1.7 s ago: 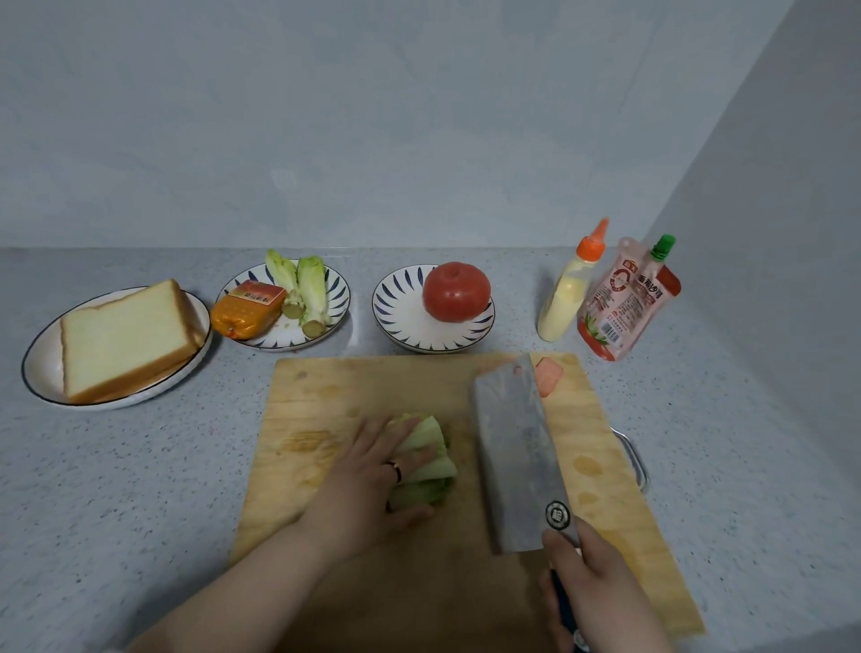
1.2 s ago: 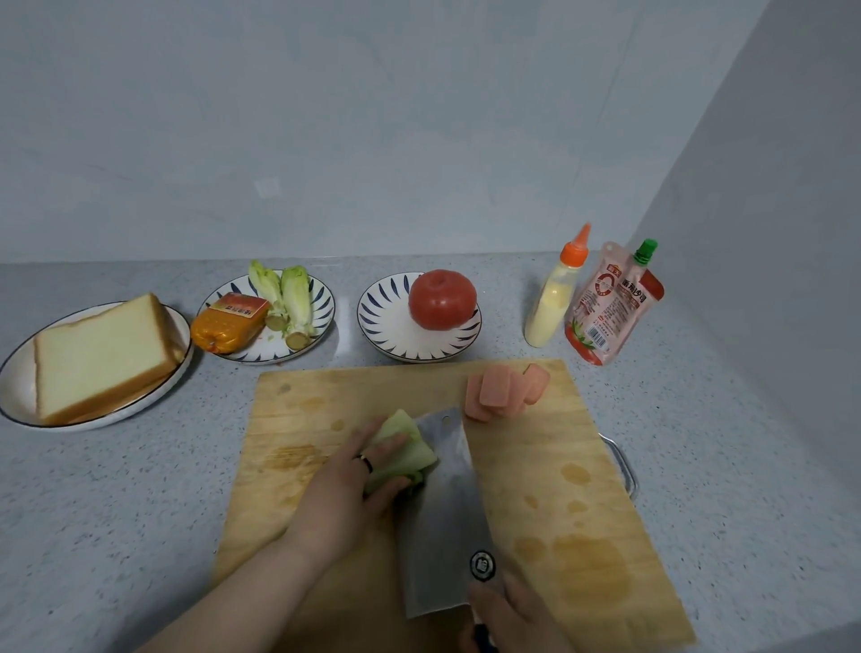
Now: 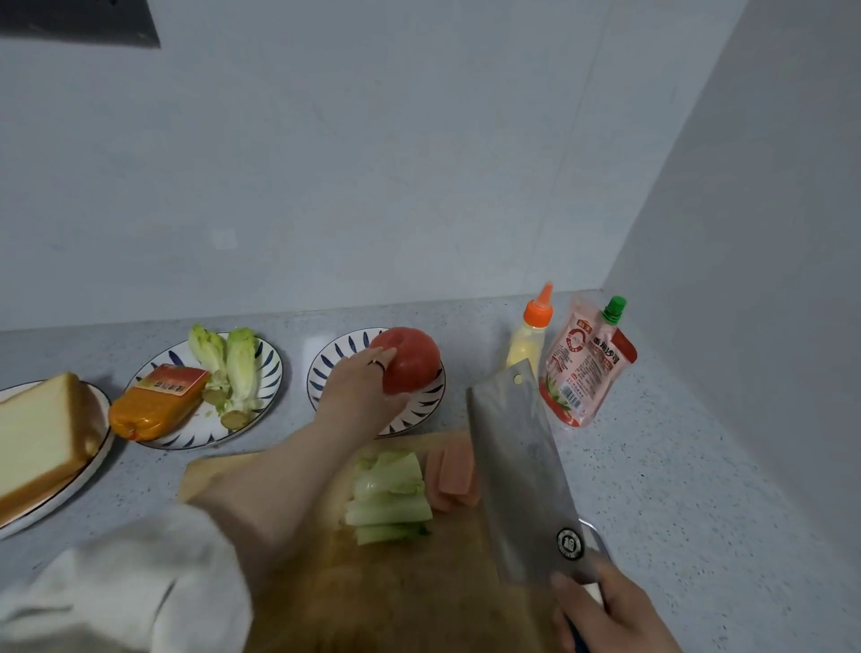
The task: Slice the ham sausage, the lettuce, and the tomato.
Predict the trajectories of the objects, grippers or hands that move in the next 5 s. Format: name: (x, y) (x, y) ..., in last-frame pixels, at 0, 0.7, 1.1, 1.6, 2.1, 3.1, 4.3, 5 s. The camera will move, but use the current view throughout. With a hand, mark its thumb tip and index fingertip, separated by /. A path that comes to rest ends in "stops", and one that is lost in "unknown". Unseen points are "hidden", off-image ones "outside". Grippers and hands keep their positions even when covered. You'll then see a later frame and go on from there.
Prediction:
cleaver with blue handle: (525, 482) (492, 437) (482, 433) (350, 561) (286, 621) (274, 628) (238, 632) (255, 645)
red tomato: (405, 359) (412, 353) (386, 371) (198, 624) outside outside outside outside
left hand: (410, 386)/(392, 339) (424, 385)/(398, 324) (401, 405)/(374, 329) outside/(239, 528) outside/(244, 508) outside/(194, 568) outside/(178, 601) (213, 651)/(188, 601)
right hand: (537, 569)/(527, 532) (495, 521)/(491, 480) (500, 524)/(498, 530) (379, 652)/outside outside outside/(278, 644) outside outside

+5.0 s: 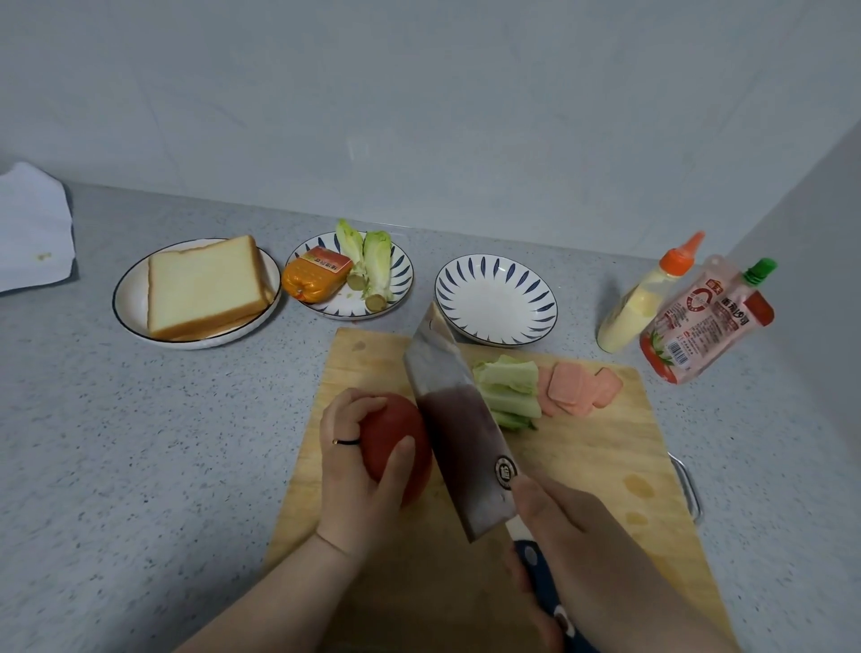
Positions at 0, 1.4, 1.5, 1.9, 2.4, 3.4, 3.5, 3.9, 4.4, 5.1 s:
cleaver with blue handle: (463, 431) (443, 397) (447, 417) (431, 391) (437, 401) (426, 404) (423, 403) (429, 426) (421, 427) (435, 423)
right hand: (507, 460)/(487, 520) (482, 441)/(473, 510) (488, 457)/(460, 520) (466, 427)/(457, 489) (469, 430)/(457, 488) (451, 438)/(431, 485) (449, 436)/(429, 482) (453, 455)/(437, 501) (437, 457)/(425, 494) (457, 459)/(437, 497)

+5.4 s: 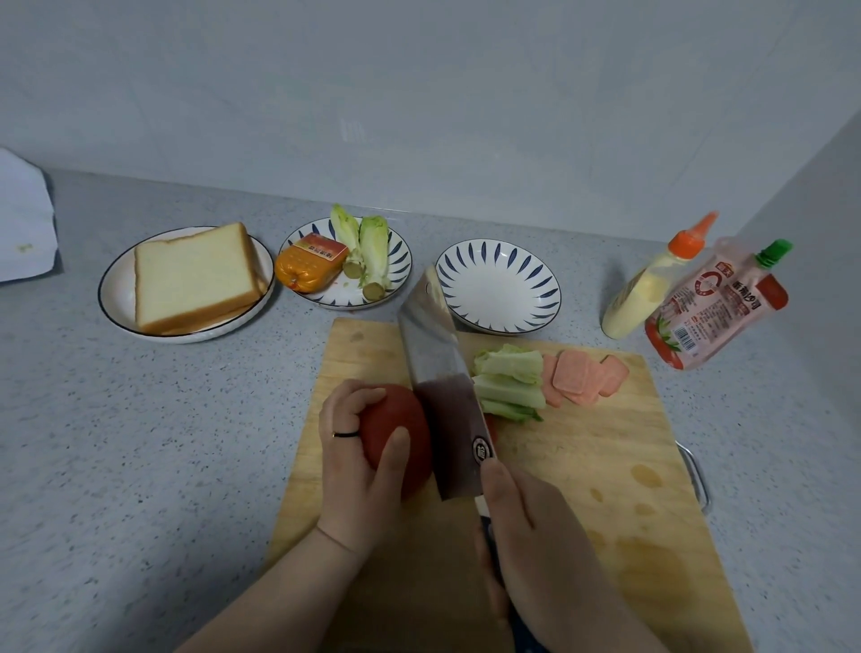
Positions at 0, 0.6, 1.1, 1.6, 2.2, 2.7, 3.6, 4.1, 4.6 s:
cleaver with blue handle: (447, 397) (450, 376) (446, 374) (447, 394) (432, 396) (415, 389) (411, 401) (413, 412) (437, 415)
left hand: (411, 425)/(388, 388) (403, 428)/(389, 391) (402, 427)/(386, 392) (403, 424)/(390, 392) (405, 426)/(391, 390) (400, 418)/(388, 387) (405, 422)/(391, 387) (401, 423)/(390, 392) (384, 428)/(373, 392)
right hand: (482, 446)/(467, 506) (487, 438)/(479, 512) (484, 433)/(482, 512) (495, 429)/(492, 507) (477, 425)/(462, 490) (447, 419)/(431, 479) (439, 440)/(422, 487) (433, 462)/(419, 504) (467, 457)/(443, 499)

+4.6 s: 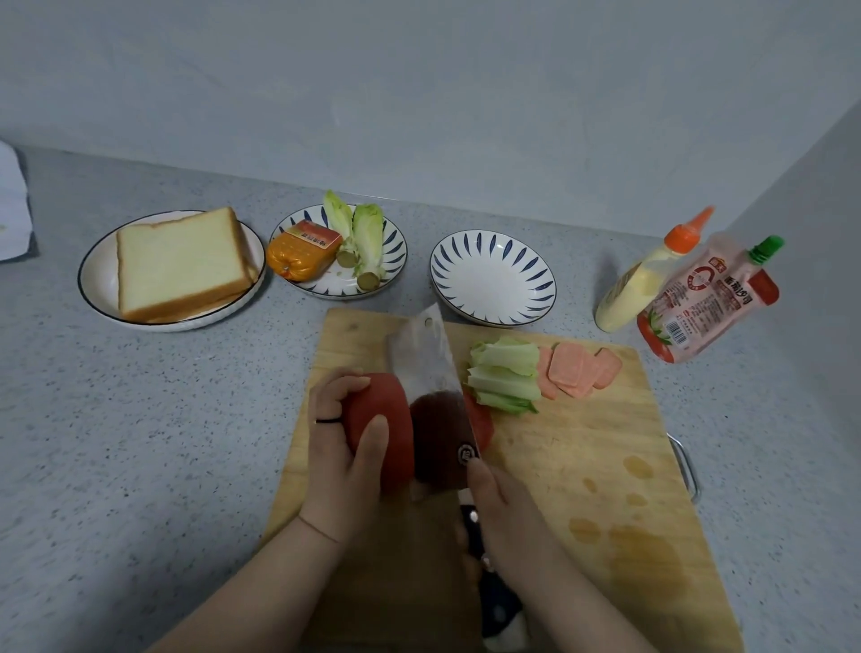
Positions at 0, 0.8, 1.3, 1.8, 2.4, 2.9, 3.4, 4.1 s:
cleaver with blue handle: (435, 407) (458, 417) (463, 422) (451, 411) (503, 417) (494, 412) (481, 414) (416, 482)
red tomato: (378, 431) (377, 431) (369, 425) (327, 429) (460, 267) (495, 260) (472, 271) (472, 272)
tomato slice: hidden hidden hidden hidden (466, 427) (466, 427) (466, 427) (402, 450)
left hand: (383, 419)/(372, 383) (381, 414)/(370, 377) (410, 495)/(372, 373) (356, 473)/(311, 384) (477, 279)/(443, 217) (511, 282)/(480, 227) (469, 288)/(441, 242) (419, 483)/(429, 410)
right hand: (465, 449)/(441, 490) (513, 452)/(499, 487) (519, 458)/(505, 485) (494, 453)/(493, 500) (581, 465)/(551, 463) (576, 430)/(580, 437) (547, 451)/(523, 433) (437, 516)/(427, 434)

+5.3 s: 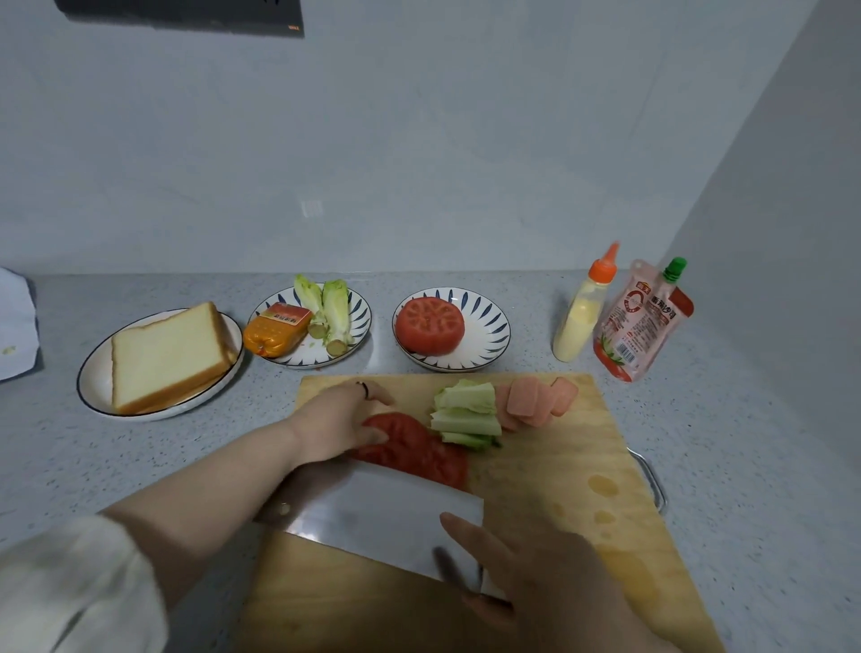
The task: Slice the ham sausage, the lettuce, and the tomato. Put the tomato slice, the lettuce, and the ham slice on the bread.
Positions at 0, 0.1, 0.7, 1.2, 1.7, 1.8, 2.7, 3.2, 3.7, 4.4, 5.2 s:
cleaver with blue handle: (379, 520) (420, 511) (625, 485) (612, 453) (613, 440) stops
slice of white bread: (170, 355) (170, 355) (170, 355) (170, 355) (170, 355) (170, 355) (171, 355) (172, 327) (433, 431) (540, 543) (546, 562)
left hand: (390, 431)/(395, 395) (386, 398)/(388, 378) (429, 417)/(437, 414) (411, 416)/(423, 412) (338, 408)/(344, 407) (301, 412)/(305, 411) (117, 361)/(101, 354) (112, 334)/(94, 304) (375, 453)/(352, 401) (492, 561)/(477, 506) (489, 543)/(483, 519)
right hand: (451, 542)/(433, 546) (492, 551)/(479, 478) (623, 550)/(677, 495) (596, 500)/(634, 455) (526, 430)/(535, 425) (475, 425)/(488, 409) (204, 351)/(226, 352) (223, 346)/(234, 331) (498, 455)/(489, 419) (598, 546)/(597, 507) (598, 552)/(596, 553)

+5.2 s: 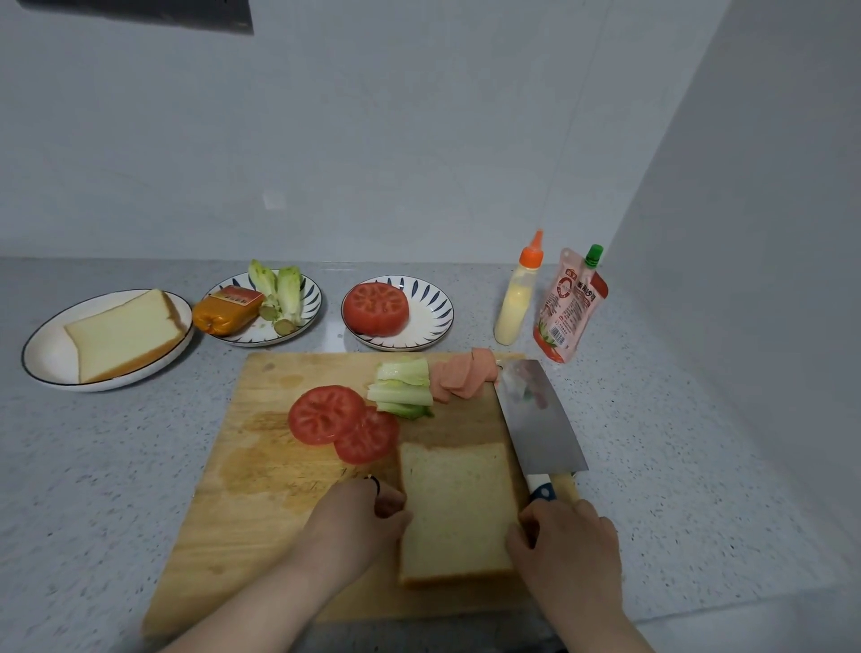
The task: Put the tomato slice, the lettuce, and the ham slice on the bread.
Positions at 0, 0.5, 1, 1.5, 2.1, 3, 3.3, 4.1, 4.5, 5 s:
tomato slice: (367, 436) (367, 436) (367, 436) (367, 436) (367, 436) (351, 433) (341, 429) (410, 421) (486, 481) (480, 476)
tomato slice: (327, 415) (327, 415) (327, 415) (332, 418) (351, 426) (338, 422) (336, 422) (324, 435) (329, 444) (309, 442)
left hand: (407, 496)/(407, 477) (356, 449)/(358, 442) (326, 406)/(331, 399) (332, 379)/(334, 363) (333, 456)/(359, 375) (334, 437)/(362, 373) (330, 441)/(356, 370) (312, 465)/(345, 381) (322, 474)/(351, 390) (293, 467)/(319, 382)
right hand: (503, 500)/(505, 503) (516, 479)/(544, 444) (532, 504)/(542, 470) (517, 438)/(515, 429) (484, 443)/(501, 419) (331, 440)/(377, 391) (330, 440)/(360, 376) (437, 418)/(432, 402) (512, 468)/(502, 459) (377, 442)/(394, 398)

